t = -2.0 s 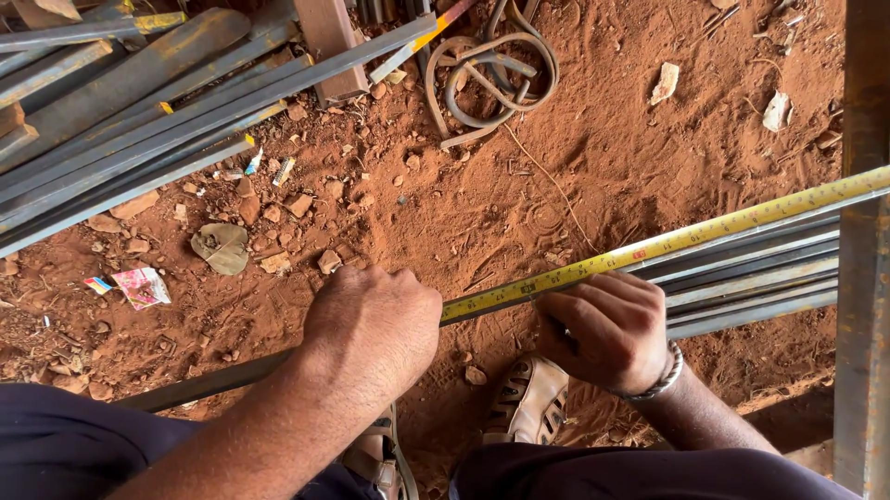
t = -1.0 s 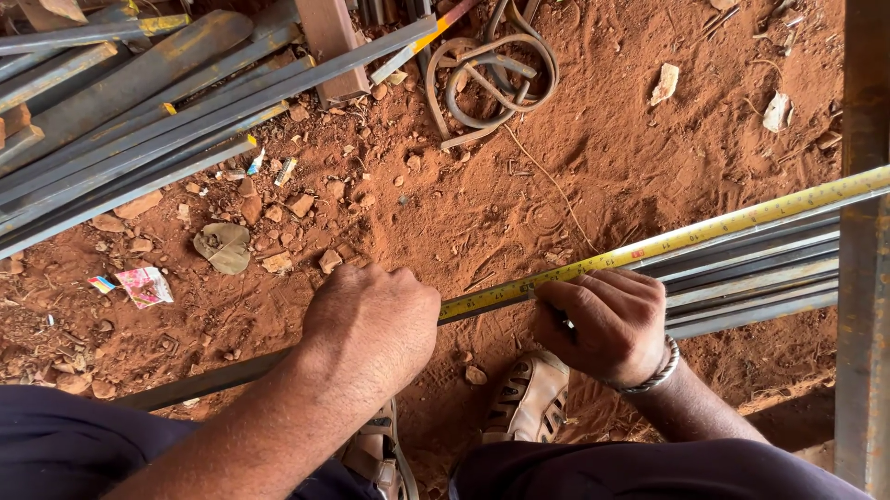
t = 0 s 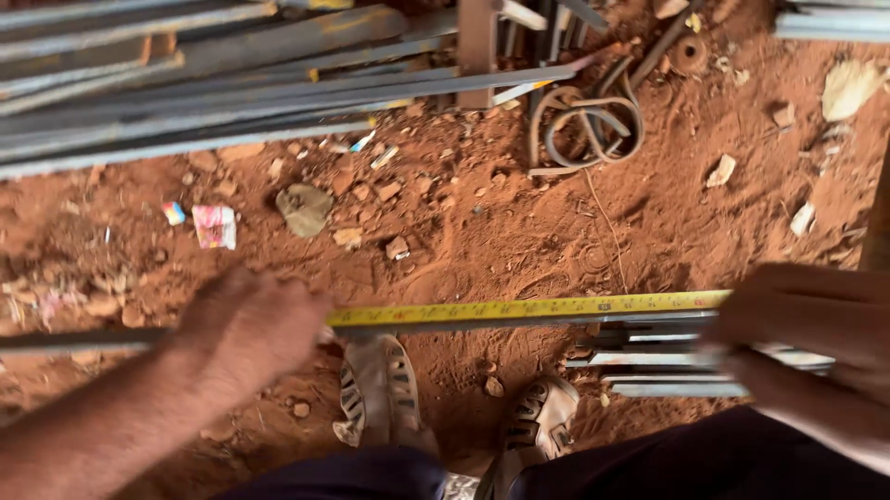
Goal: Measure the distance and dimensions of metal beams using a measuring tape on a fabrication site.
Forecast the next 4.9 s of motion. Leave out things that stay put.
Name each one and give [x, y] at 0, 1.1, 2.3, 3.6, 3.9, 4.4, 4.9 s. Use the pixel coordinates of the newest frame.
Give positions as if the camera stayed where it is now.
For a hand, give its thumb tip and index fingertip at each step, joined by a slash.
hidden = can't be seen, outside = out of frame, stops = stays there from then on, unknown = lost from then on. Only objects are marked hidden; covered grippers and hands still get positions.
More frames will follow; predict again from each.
yellow measuring tape: [528, 308] [526, 286] [528, 280] [582, 271] [580, 270] [543, 283] [504, 288]
white chalk piece: hidden [544, 298] [547, 290] [554, 295] [549, 295] [508, 377] [493, 314]
left hand: [303, 339]/[292, 310] [310, 322]/[285, 302] [317, 320]/[298, 299] [327, 310]/[305, 302] [320, 311]/[298, 305] [289, 334]/[264, 310] [213, 331]/[184, 332]
right hand: [727, 361]/[706, 341] [553, 298]/[554, 285] [556, 291]/[555, 281] [569, 290]/[563, 285] [562, 295]/[559, 292] [522, 385]/[513, 369] [505, 314]/[499, 299]

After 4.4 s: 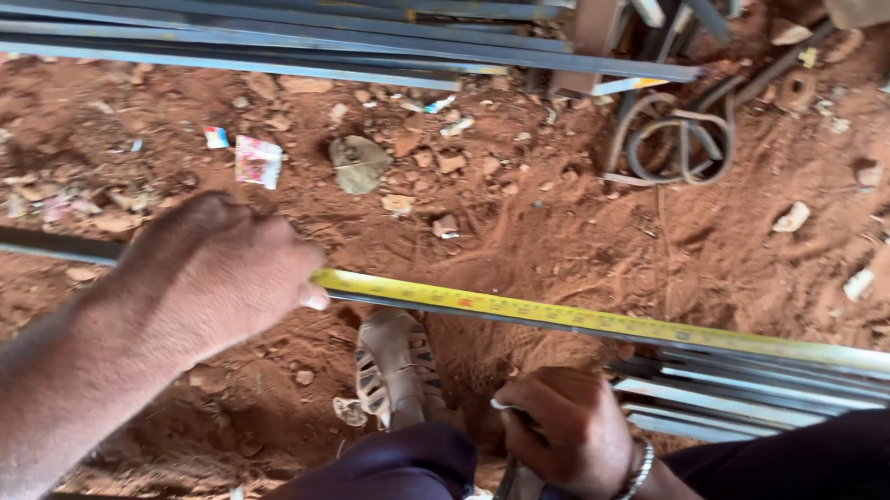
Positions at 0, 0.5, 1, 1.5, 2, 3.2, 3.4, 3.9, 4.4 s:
yellow measuring tape: [556, 315] [515, 310] [483, 303] [487, 303] [489, 301] [511, 304] [513, 305] [489, 299] [485, 298]
white chalk piece: [499, 404] [501, 337] [493, 318] [492, 321] [493, 321] [507, 330] [503, 325] [498, 313] [498, 307]
left hand: [278, 304]/[256, 272] [193, 281]/[161, 276] [172, 297]/[150, 283] [182, 299]/[161, 281] [193, 294]/[163, 278] [202, 308]/[170, 287] [193, 298]/[167, 283] [189, 289]/[156, 271] [211, 297]/[172, 277]
right hand: [511, 415]/[507, 398] [515, 340]/[512, 324] [503, 323]/[504, 306] [502, 322]/[501, 309] [500, 326]/[500, 310] [519, 335]/[522, 316] [511, 330]/[515, 311] [507, 314]/[508, 298] [510, 308]/[509, 292]

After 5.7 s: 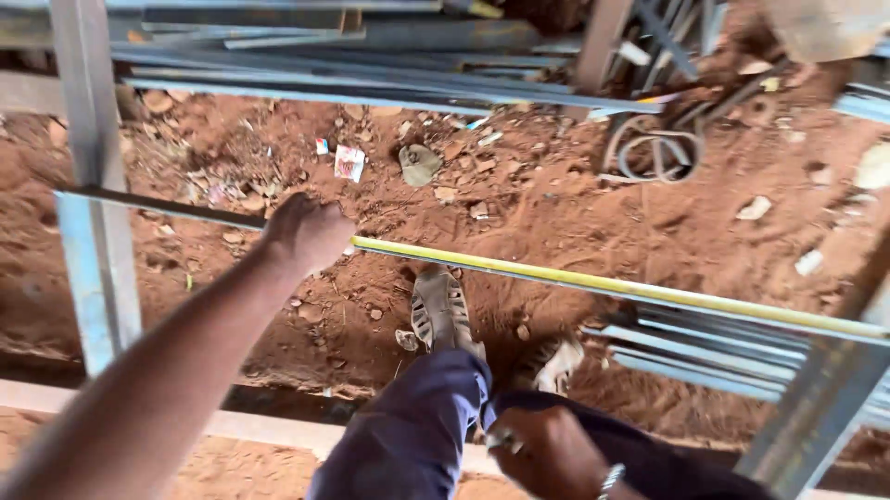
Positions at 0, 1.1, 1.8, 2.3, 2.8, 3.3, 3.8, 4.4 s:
yellow measuring tape: [584, 282] [551, 246] [544, 236] [546, 238] [546, 238] [549, 238] [549, 238] [539, 236]
white chalk piece: [494, 440] [480, 242] [475, 235] [473, 233] [474, 238] [474, 236] [471, 237] [470, 250]
left hand: [329, 246]/[317, 245] [333, 222]/[319, 219] [333, 209]/[317, 207] [328, 215]/[313, 209] [328, 215]/[315, 209] [324, 216]/[311, 210] [324, 217]/[310, 209] [330, 223]/[315, 212]
right hand: [499, 452]/[498, 434] [492, 237]/[491, 237] [485, 234]/[482, 232] [482, 233]/[480, 231] [483, 236]/[481, 235] [484, 234]/[481, 236] [479, 237]/[476, 238] [475, 247]/[473, 251]

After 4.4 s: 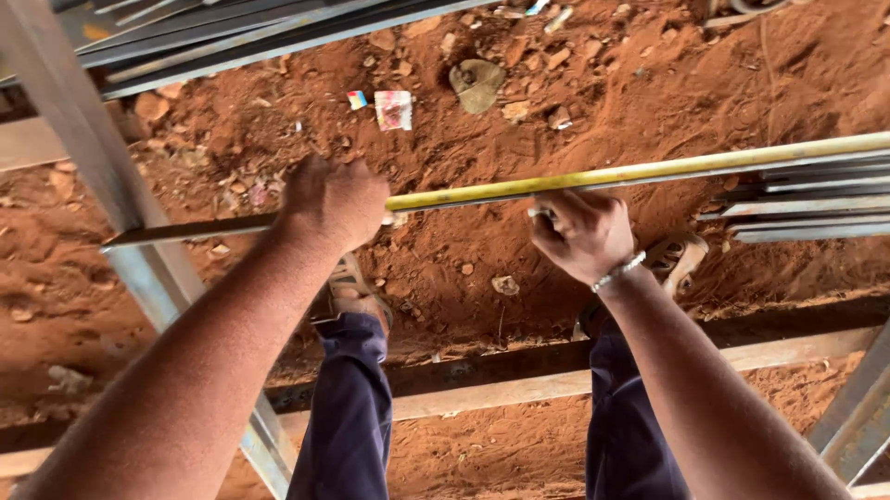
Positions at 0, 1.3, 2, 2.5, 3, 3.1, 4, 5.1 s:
yellow measuring tape: [612, 175] [571, 189] [578, 188] [576, 186] [576, 188] [576, 188] [549, 192] [540, 188]
white chalk piece: [534, 212] [497, 200] [493, 204] [494, 211] [492, 205] [494, 211] [456, 267] [447, 205]
left hand: [366, 222]/[347, 214] [308, 239]/[271, 229] [302, 238]/[272, 226] [303, 239]/[271, 223] [303, 240]/[269, 228] [301, 242]/[268, 228] [271, 243]/[241, 232] [271, 238]/[237, 229]
right hand: [539, 207]/[538, 213] [510, 192]/[504, 194] [503, 197]/[500, 202] [503, 198]/[501, 206] [501, 198]/[500, 205] [503, 199]/[501, 207] [465, 259]/[462, 262] [457, 199]/[452, 200]

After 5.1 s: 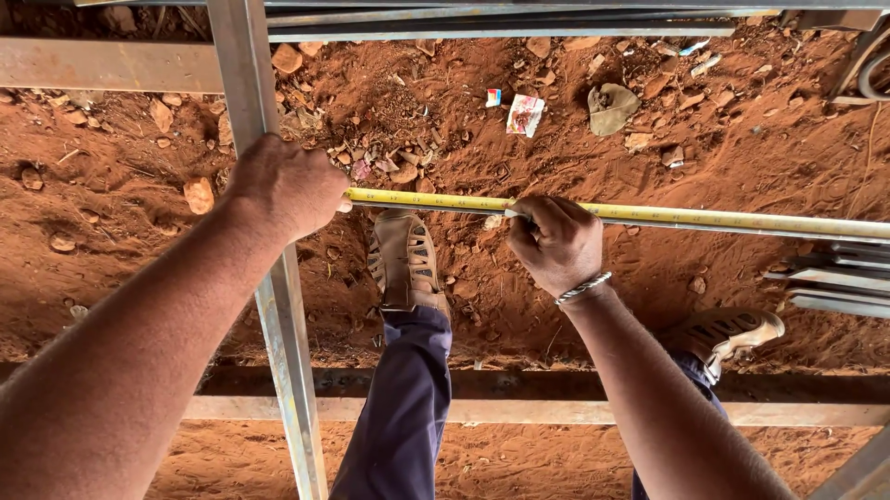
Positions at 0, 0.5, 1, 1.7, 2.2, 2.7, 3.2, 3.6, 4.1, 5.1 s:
yellow measuring tape: [605, 211] [606, 212] [606, 214] [612, 210] [608, 210] [654, 215] [607, 223] [580, 215] [558, 202] [551, 192]
white chalk piece: [512, 212] [514, 213] [510, 223] [513, 213] [509, 221] [469, 376] [474, 409] [478, 323] [464, 207] [459, 198]
left hand: [325, 216]/[294, 202] [337, 217]/[297, 199] [335, 217]/[298, 200] [332, 213]/[303, 197] [334, 209]/[302, 192] [326, 205]/[322, 184] [245, 223]/[211, 207] [251, 217]/[229, 210] [271, 201]/[242, 203] [268, 195]/[244, 196]
right hand: [523, 209]/[519, 209] [526, 208]/[522, 213] [523, 211]/[519, 217] [527, 204]/[523, 213] [518, 217]/[514, 222] [475, 374]/[473, 367] [479, 410]/[480, 405] [487, 318]/[484, 313] [475, 202]/[472, 205] [468, 196]/[465, 194]

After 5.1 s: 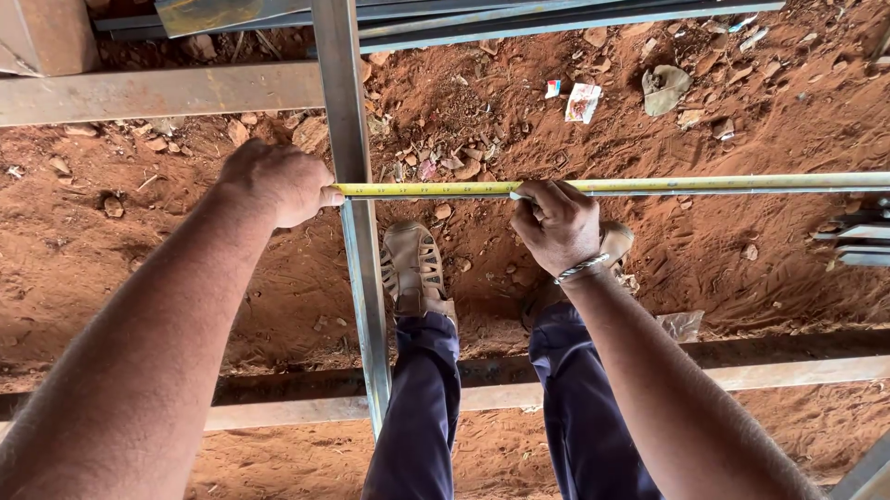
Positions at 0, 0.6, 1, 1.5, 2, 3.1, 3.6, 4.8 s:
yellow measuring tape: [601, 185] [599, 185] [599, 185] [599, 186] [598, 185] [569, 189] [564, 189] [562, 187]
white chalk piece: [516, 196] [516, 197] [515, 197] [515, 193] [517, 195] [446, 197] [444, 198] [421, 241]
right hand: [524, 194]/[522, 193] [526, 195]/[523, 196] [526, 197]/[523, 196] [525, 188]/[523, 188] [528, 192]/[523, 195] [455, 193]/[452, 195] [454, 194]/[451, 197] [431, 232]/[430, 230]

